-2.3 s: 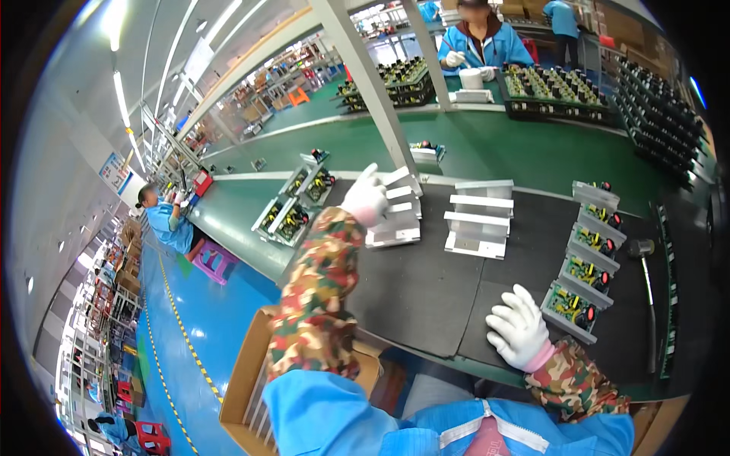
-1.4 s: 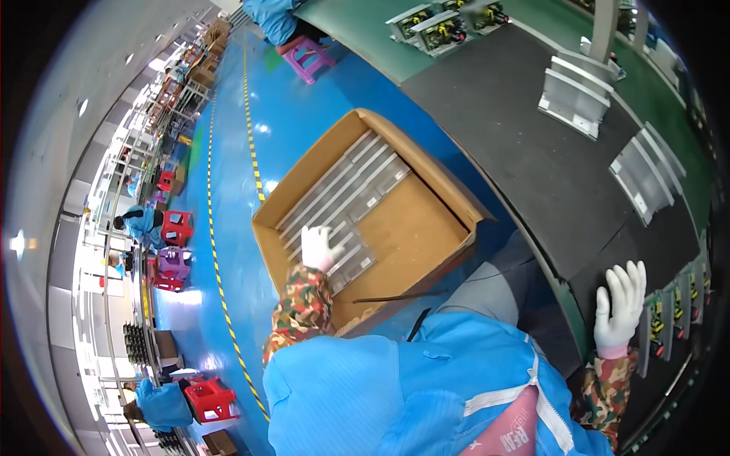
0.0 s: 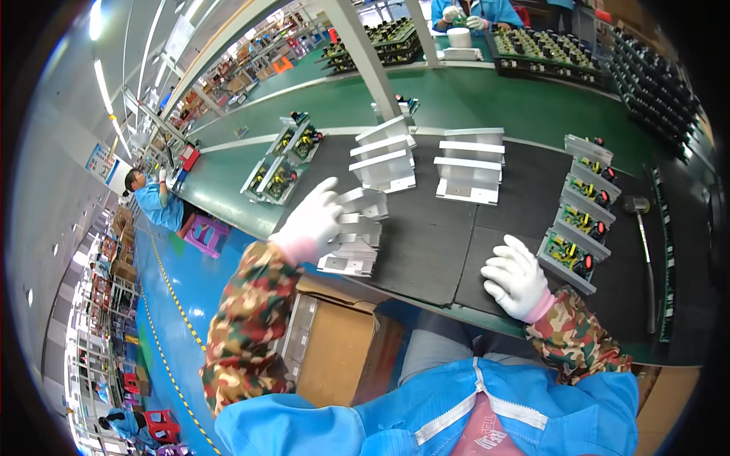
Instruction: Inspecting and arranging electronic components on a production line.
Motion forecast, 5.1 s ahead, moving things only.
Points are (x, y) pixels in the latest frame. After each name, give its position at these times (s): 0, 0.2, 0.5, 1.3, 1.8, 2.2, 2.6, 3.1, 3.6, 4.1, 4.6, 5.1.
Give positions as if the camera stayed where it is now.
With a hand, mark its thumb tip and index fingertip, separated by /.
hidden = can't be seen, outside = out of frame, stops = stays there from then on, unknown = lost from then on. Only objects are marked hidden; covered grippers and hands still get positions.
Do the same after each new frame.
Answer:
bunch of aluminum housings: (356, 234) (363, 226) (368, 213) (360, 214) stops
bunch of aluminum housings: hidden hidden hidden (305, 419) (314, 410) (328, 407) (314, 333) (434, 222) (449, 238) stops
circuit board in aluminum housing: (589, 148) (589, 148) (589, 148) (589, 148) (589, 148) (589, 148) (589, 148) (589, 148) (589, 148) (589, 148) (584, 151) (513, 119)
left hand: (335, 242)/(336, 230) (351, 226)/(351, 214) (355, 222)/(359, 204) (307, 434)/(289, 419) (316, 417)/(303, 413) (334, 410)/(325, 408) (318, 348)/(306, 342) (408, 251)/(404, 237) (443, 233)/(446, 220) (423, 284)/(403, 250) (433, 288)/(403, 254) (432, 293)/(402, 260)
right hand: (489, 286)/(487, 272) (485, 290)/(482, 277) (487, 288)/(484, 276) (501, 279)/(490, 268) (513, 272)/(502, 260) (505, 276)/(496, 263) (518, 294)/(511, 281) (513, 294)/(513, 280) (508, 296)/(507, 282) (587, 197)/(584, 160) (603, 164)/(586, 147) (533, 132)/(524, 114)

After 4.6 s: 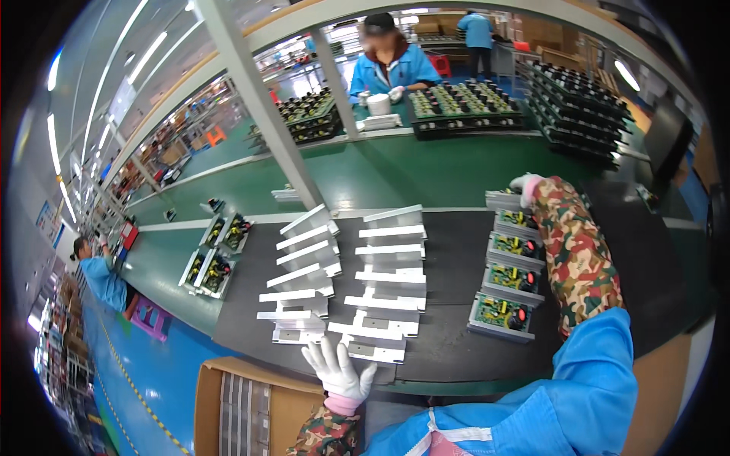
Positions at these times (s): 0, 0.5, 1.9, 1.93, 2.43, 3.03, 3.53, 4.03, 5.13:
circuit board in aluminum housing: (506, 198) (433, 184) (404, 199) stops
left hand: (375, 367)/(340, 344) (375, 371)/(340, 347) (385, 351)/(349, 329) (385, 351)/(349, 328) (384, 353)/(348, 331) (375, 351)/(343, 327) (365, 359)/(341, 336) (357, 364)/(333, 340) (369, 357)/(340, 336)
right hand: (527, 207)/(508, 193) (454, 193)/(444, 177) (544, 332)/(554, 308) (544, 332)/(554, 308) (544, 332)/(550, 310) (538, 333)/(542, 311) (525, 348)/(533, 323) (524, 360)/(525, 339) (535, 336)/(547, 307)

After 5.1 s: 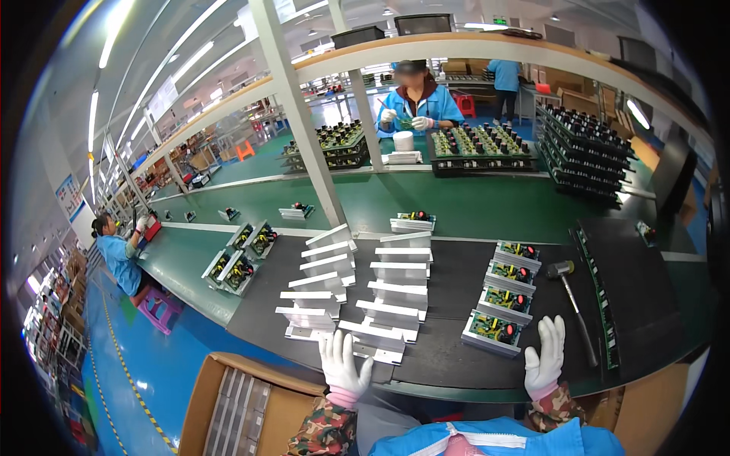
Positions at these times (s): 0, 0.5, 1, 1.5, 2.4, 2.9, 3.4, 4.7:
right hand: (524, 352)/(536, 327) (528, 328)/(542, 303) (524, 331)/(535, 308) stops

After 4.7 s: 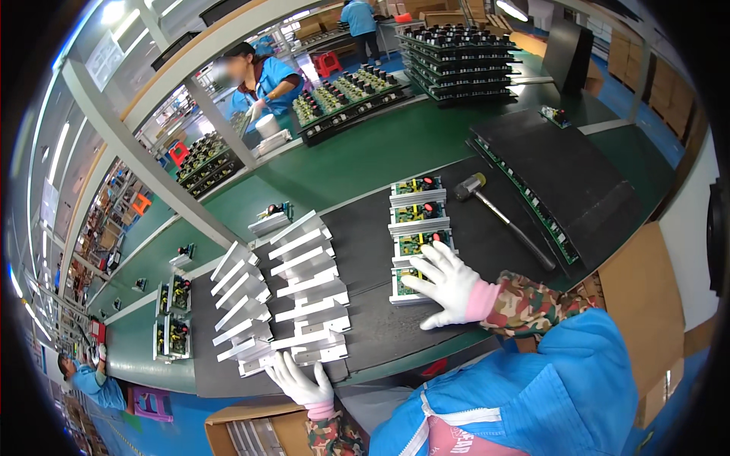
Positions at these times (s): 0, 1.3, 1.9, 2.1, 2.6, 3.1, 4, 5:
circuit board in aluminum housing: (417, 188) (417, 188) (417, 188) (414, 189) (404, 179) (386, 170) (372, 174) (372, 174)
circuit board in aluminum housing: (419, 213) (419, 213) (419, 213) (419, 213) (419, 213) (419, 213) (420, 205) (422, 193)
circuit board in aluminum housing: (420, 244) (420, 244) (420, 244) (420, 244) (420, 244) (420, 244) (412, 233) (431, 219)
circuit board in aluminum housing: (413, 284) (413, 284) (413, 284) (413, 284) (413, 284) (413, 284) (422, 267) (434, 251)
right hand: (422, 316)/(410, 274) (454, 252)/(456, 215) (467, 206)/(469, 189) (440, 199)/(433, 181) (424, 185)/(410, 177) (390, 173)/(386, 161) (430, 290)/(401, 240) (453, 278)/(436, 233)

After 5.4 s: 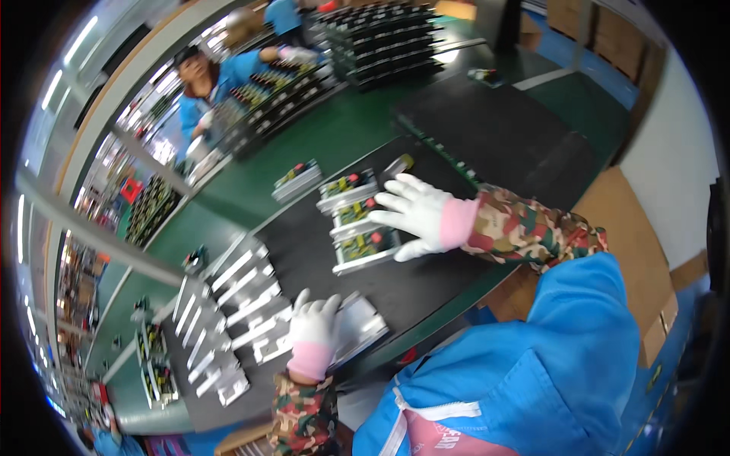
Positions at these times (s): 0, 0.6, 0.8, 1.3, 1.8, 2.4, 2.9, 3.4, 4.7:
single aluminum housing: (351, 327) (348, 317) (349, 320) (351, 323) (349, 314) (358, 320) (359, 321) hidden (374, 322)
green circuit board: (486, 78) (489, 76) (483, 78) (482, 81) (483, 80) (422, 278) (409, 298) (405, 303) (396, 309)
left hand: (339, 317)/(332, 301) (352, 323)/(327, 311) (351, 326)/(330, 313) (357, 323)/(334, 311) (357, 318)/(335, 305) (357, 320)/(347, 304) (356, 320)/(345, 303) unknown
right hand: (400, 249)/(377, 207) (493, 89)/(496, 85) (487, 84)/(493, 72) (478, 79)/(490, 74) (478, 73)/(490, 79) (443, 265)/(445, 254) (417, 296)/(424, 286) (412, 303)/(420, 291) (418, 325)/(400, 284)

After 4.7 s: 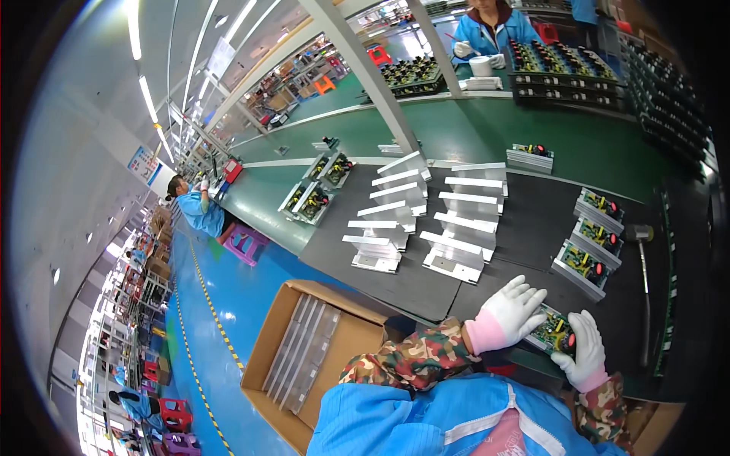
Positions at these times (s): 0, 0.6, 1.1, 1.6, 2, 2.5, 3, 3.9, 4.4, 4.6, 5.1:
green circuit board: (553, 333) (554, 326) (539, 324) stops
left hand: (538, 314)/(540, 289) (496, 284)/(518, 274) unknown
right hand: (548, 360)/(570, 318) (581, 328)/(575, 295) (557, 333)/(559, 296) (554, 331)/(564, 289) (572, 335)/(575, 290) (625, 336)/(591, 307) (629, 321)/(608, 301) (631, 324)/(608, 304) (533, 356)/(552, 341) (531, 354)/(548, 344) (533, 355)/(556, 333)

